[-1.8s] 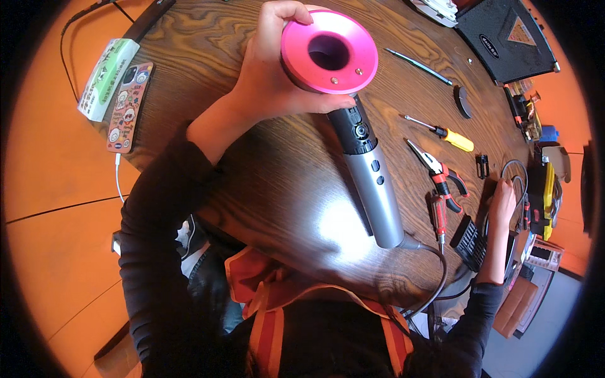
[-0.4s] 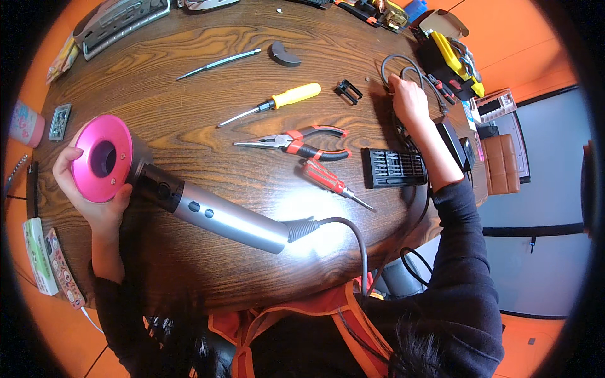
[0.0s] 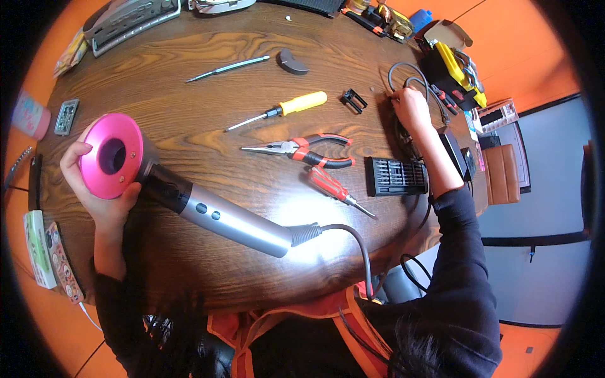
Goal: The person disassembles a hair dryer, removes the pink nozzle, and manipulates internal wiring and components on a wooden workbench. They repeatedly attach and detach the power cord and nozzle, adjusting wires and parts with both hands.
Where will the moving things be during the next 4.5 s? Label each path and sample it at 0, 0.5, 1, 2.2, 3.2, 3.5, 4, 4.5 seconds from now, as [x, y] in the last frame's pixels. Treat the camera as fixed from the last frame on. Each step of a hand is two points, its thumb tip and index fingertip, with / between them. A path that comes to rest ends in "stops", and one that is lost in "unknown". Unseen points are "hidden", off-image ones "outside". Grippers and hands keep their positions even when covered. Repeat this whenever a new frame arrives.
grey hair dryer with pink ring: [172, 191] [175, 187] [179, 187] [179, 190] [180, 187] stops
small black switch button: [390, 96] [331, 109] [176, 166] [173, 170] [175, 171] hidden hidden hidden
left hand: [138, 183]/[85, 142] [155, 172]/[93, 131] [167, 166]/[96, 134] [168, 165]/[95, 134] [167, 164]/[96, 133] [167, 160]/[98, 129] [165, 159]/[96, 132] [173, 155]/[94, 121]
right hand: [394, 101]/[397, 101] [358, 86]/[358, 85] [173, 165]/[184, 165] [167, 170]/[180, 169] [178, 159]/[186, 152] [266, 211]/[269, 177] [272, 241]/[276, 201] [273, 246]/[252, 190]

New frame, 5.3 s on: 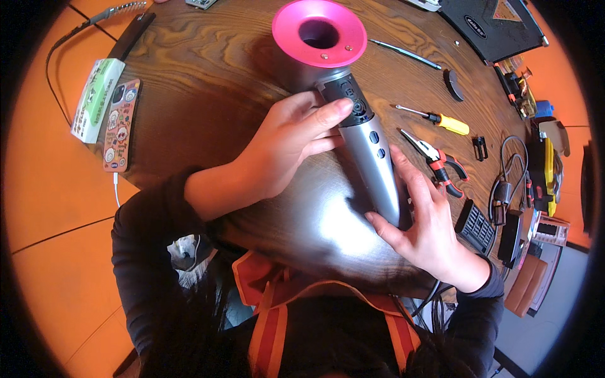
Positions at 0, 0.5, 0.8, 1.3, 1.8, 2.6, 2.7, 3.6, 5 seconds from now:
grey hair dryer with pink ring: [348, 104] [340, 105] [340, 100] [361, 112] [344, 146] [336, 135] [337, 134] [344, 153] [365, 166]
grey power cord with ribbed strain relief: [430, 295] [430, 295] [430, 295] [430, 295] [430, 295] [475, 290] [475, 292] [446, 311] [455, 287]
left hand: [333, 101]/[351, 103] [344, 111]/[354, 110] [344, 107]/[351, 108] [242, 79]/[274, 33] [261, 47]/[317, 71] [211, 35]/[291, 51] [217, 34]/[287, 46] [366, 191]/[375, 174] [394, 200]/[377, 171]
right hand: [374, 217]/[395, 145] [369, 216]/[388, 146] [370, 209]/[386, 142] [405, 204]/[412, 143] [395, 210]/[401, 151] [416, 223]/[436, 140] [416, 223]/[433, 144] [387, 241]/[395, 201] [417, 234]/[422, 207]

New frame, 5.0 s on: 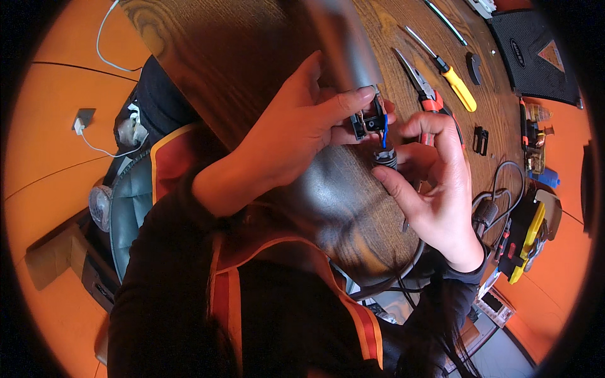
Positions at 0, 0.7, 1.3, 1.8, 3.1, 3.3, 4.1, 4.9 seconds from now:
grey hair dryer with pink ring: [345, 40] [344, 43] [341, 43] [340, 45] [355, 55] [355, 55] [355, 63] [352, 35]
grey power cord with ribbed strain relief: [419, 250] [414, 263] [408, 268] [406, 264] [421, 248] [420, 248] [424, 248] [417, 266]
left hand: [366, 91]/[359, 68] [369, 95]/[359, 72] [372, 108]/[355, 70] [367, 110]/[359, 78] [380, 121]/[377, 84] [365, 118]/[372, 86] [356, 135]/[375, 94] [371, 89]/[383, 67]
right hand: [381, 169]/[399, 127] [385, 179]/[385, 134] [374, 182]/[378, 127] [366, 190]/[371, 131] [367, 146]/[358, 155] [364, 145]/[354, 155] [364, 145]/[351, 167] [390, 164]/[400, 118]

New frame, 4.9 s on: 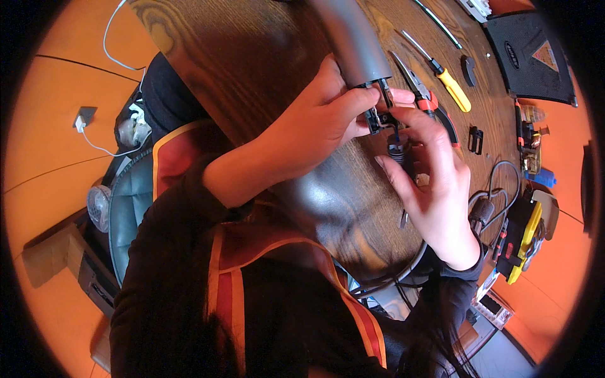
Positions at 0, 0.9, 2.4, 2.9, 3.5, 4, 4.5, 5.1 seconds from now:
grey hair dryer with pink ring: [352, 38] [355, 42] [367, 50] [366, 56] [361, 52] [355, 51] stops
grey power cord with ribbed strain relief: [416, 259] [413, 254] [423, 240] [423, 240] [423, 240] [412, 254] stops
left hand: [369, 89]/[381, 69] [369, 94]/[378, 65] [379, 102]/[375, 63] [375, 99]/[374, 69] [376, 93]/[376, 69] [371, 93]/[369, 70] [369, 96]/[363, 70] [372, 102]/[364, 69]
right hand: [387, 160]/[396, 115] [376, 152]/[385, 120] [395, 110]/[400, 110] [386, 107]/[386, 113] [417, 132]/[429, 127] [401, 159]/[391, 115] [405, 166]/[381, 125] [396, 161]/[394, 108]

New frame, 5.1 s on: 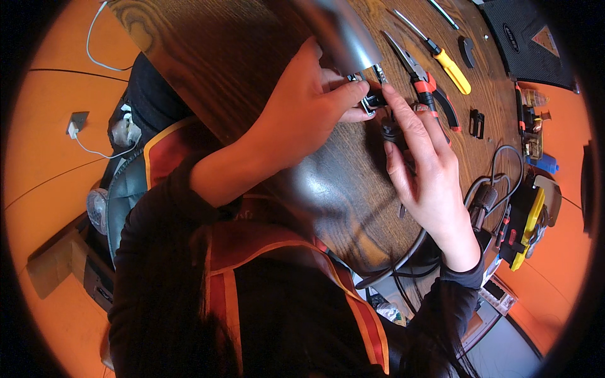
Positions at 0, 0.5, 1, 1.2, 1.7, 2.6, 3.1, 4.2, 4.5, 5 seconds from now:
grey hair dryer with pink ring: [342, 34] [345, 34] [348, 29] [340, 29] [341, 30] [340, 10] [340, 11] [344, 18] stops
grey power cord with ribbed strain relief: [416, 244] [420, 247] [415, 247] [415, 243] [417, 241] [411, 242] [420, 234] [408, 255] [408, 256] [418, 265]
left hand: [365, 86]/[355, 51] [367, 87]/[357, 51] [365, 90]/[360, 51] [362, 91]/[355, 50] [360, 79]/[356, 51] [358, 59]/[360, 43] [360, 62]/[362, 45] [368, 65]/[362, 43] [368, 64]/[364, 45] [364, 72]/[363, 52]
right hand: [394, 147]/[389, 91] [397, 148]/[386, 87] [393, 148]/[384, 82] [388, 141]/[382, 79] [383, 143]/[382, 77] [367, 154]/[392, 98] [404, 123]/[423, 107] [378, 156]/[393, 114] [384, 152]/[400, 100] [384, 165]/[393, 112]

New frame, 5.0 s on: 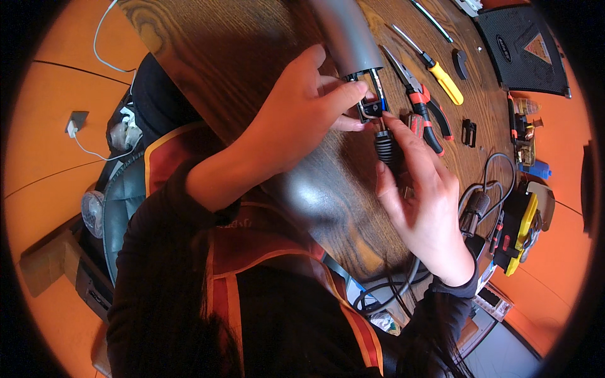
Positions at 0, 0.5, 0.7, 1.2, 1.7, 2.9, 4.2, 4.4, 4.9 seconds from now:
grey hair dryer with pink ring: [346, 36] [345, 37] [343, 37] [345, 37] [334, 34] [363, 37] [356, 38] stops
grey power cord with ribbed strain relief: [415, 265] [478, 243] [478, 240] [474, 240] [461, 237] [440, 240] [431, 235] [428, 237] [430, 231]
left hand: [364, 84]/[362, 65] [365, 89]/[359, 64] [364, 87]/[359, 63] [357, 110]/[359, 67] [348, 92]/[352, 71] [345, 109]/[341, 59] [334, 101]/[341, 63] [334, 103]/[338, 64] [333, 107]/[343, 68]
right hand: [381, 171]/[389, 121] [399, 146]/[381, 115] [393, 141]/[377, 111] [392, 140]/[374, 112] [383, 143]/[377, 100] [378, 150]/[368, 98] [371, 148]/[368, 88] [372, 146]/[374, 100] [364, 143]/[385, 131]

